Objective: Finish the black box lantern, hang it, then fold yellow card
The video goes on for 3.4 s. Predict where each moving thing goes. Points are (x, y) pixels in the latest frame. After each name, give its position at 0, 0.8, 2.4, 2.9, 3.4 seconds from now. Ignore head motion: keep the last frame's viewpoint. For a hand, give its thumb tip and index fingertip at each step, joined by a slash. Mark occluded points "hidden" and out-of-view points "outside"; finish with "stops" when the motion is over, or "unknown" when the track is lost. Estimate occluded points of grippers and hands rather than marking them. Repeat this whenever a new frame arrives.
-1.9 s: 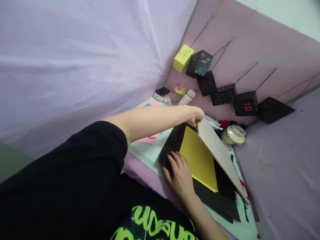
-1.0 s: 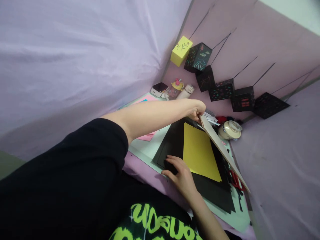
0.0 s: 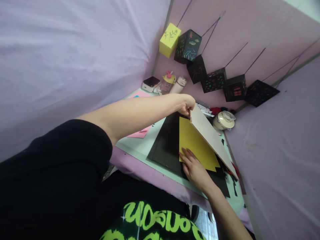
yellow card sheet: (195, 145) (196, 153) (199, 150) (193, 138) (193, 144)
stack of black card sheets: (175, 155) (175, 155) (173, 147) (174, 152) (174, 152)
left hand: (192, 111)/(197, 110) (192, 111)/(198, 109) (192, 112)/(197, 112) (199, 107)/(205, 104) (197, 109)/(202, 107)
right hand: (184, 164)/(179, 154) (197, 179)/(193, 179) (177, 147)/(173, 148) (204, 140)/(197, 142) (191, 158)/(190, 154)

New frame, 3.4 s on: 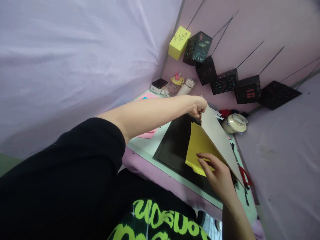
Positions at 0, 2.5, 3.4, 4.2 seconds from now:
grey cardboard sheet: (219, 139) (208, 153) (225, 143) (225, 143)
yellow card sheet: (202, 147) (243, 144) (197, 127) (187, 132)
left hand: (206, 111)/(211, 109) (176, 131)/(179, 124) (174, 121)/(170, 116) (180, 120)/(178, 118)
right hand: (199, 161)/(198, 157) outside/(313, 163) (190, 136)/(187, 142) (220, 131)/(214, 128)

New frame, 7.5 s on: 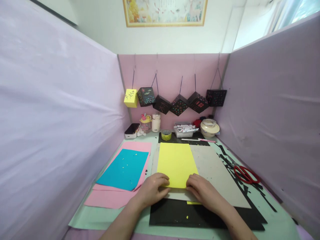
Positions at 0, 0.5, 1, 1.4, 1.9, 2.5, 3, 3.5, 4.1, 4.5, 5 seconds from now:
left hand: (169, 188)/(171, 187) (171, 188)/(171, 191) (171, 186)/(169, 188) (167, 187)/(166, 190) (167, 185)/(166, 188) (166, 184)/(164, 185) (166, 184)/(162, 186) (165, 183)/(161, 185) (181, 208)/(180, 193) (183, 212)/(179, 193) (182, 213)/(177, 193)
right hand: (189, 186)/(189, 192) (190, 188)/(191, 193) (190, 186)/(191, 192) (191, 187)/(193, 192) (185, 189)/(186, 188) (180, 186)/(182, 190) (180, 186)/(184, 190) stops

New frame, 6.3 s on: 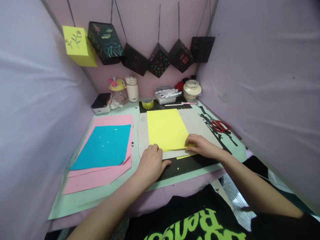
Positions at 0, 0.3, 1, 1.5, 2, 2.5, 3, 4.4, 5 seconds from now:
left hand: (170, 159)/(163, 154) (175, 149)/(173, 151) (173, 146)/(170, 149) (172, 146)/(169, 149) (172, 146)/(169, 149) (172, 145)/(170, 148) stops
right hand: (186, 149)/(186, 147) (187, 149)/(187, 148) (188, 144)/(192, 146) (189, 144)/(192, 144) (191, 143)/(197, 143) (192, 143)/(190, 140) (183, 157)/(179, 148) (194, 152)/(192, 145) (180, 158)/(176, 149)

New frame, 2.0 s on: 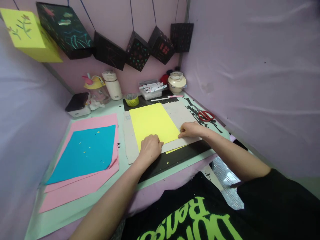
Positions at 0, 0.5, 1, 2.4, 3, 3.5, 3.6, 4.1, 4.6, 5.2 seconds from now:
left hand: (160, 142)/(158, 145) (160, 141)/(158, 145) (160, 142)/(158, 144) (160, 141)/(158, 144) (161, 143)/(159, 143) (175, 159)/(168, 144) (174, 160)/(167, 144) (164, 166)/(152, 149) (160, 166)/(149, 151) (166, 169)/(160, 151)
right hand: (179, 137)/(185, 136) (179, 136)/(177, 134) (171, 152)/(167, 143) (181, 145)/(180, 138) (168, 153)/(164, 144) (171, 151)/(165, 146) (171, 151)/(165, 145) (172, 150)/(165, 144) (171, 151)/(164, 144) (164, 151)/(158, 149)

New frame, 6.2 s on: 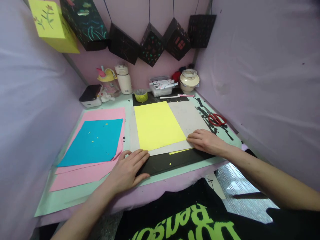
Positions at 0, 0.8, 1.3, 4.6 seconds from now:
left hand: (148, 173)/(151, 155) (168, 159)/(168, 149) (168, 151)/(166, 150) unknown
right hand: (192, 142)/(187, 142) (181, 151)/(173, 146) (181, 149)/(173, 147) unknown

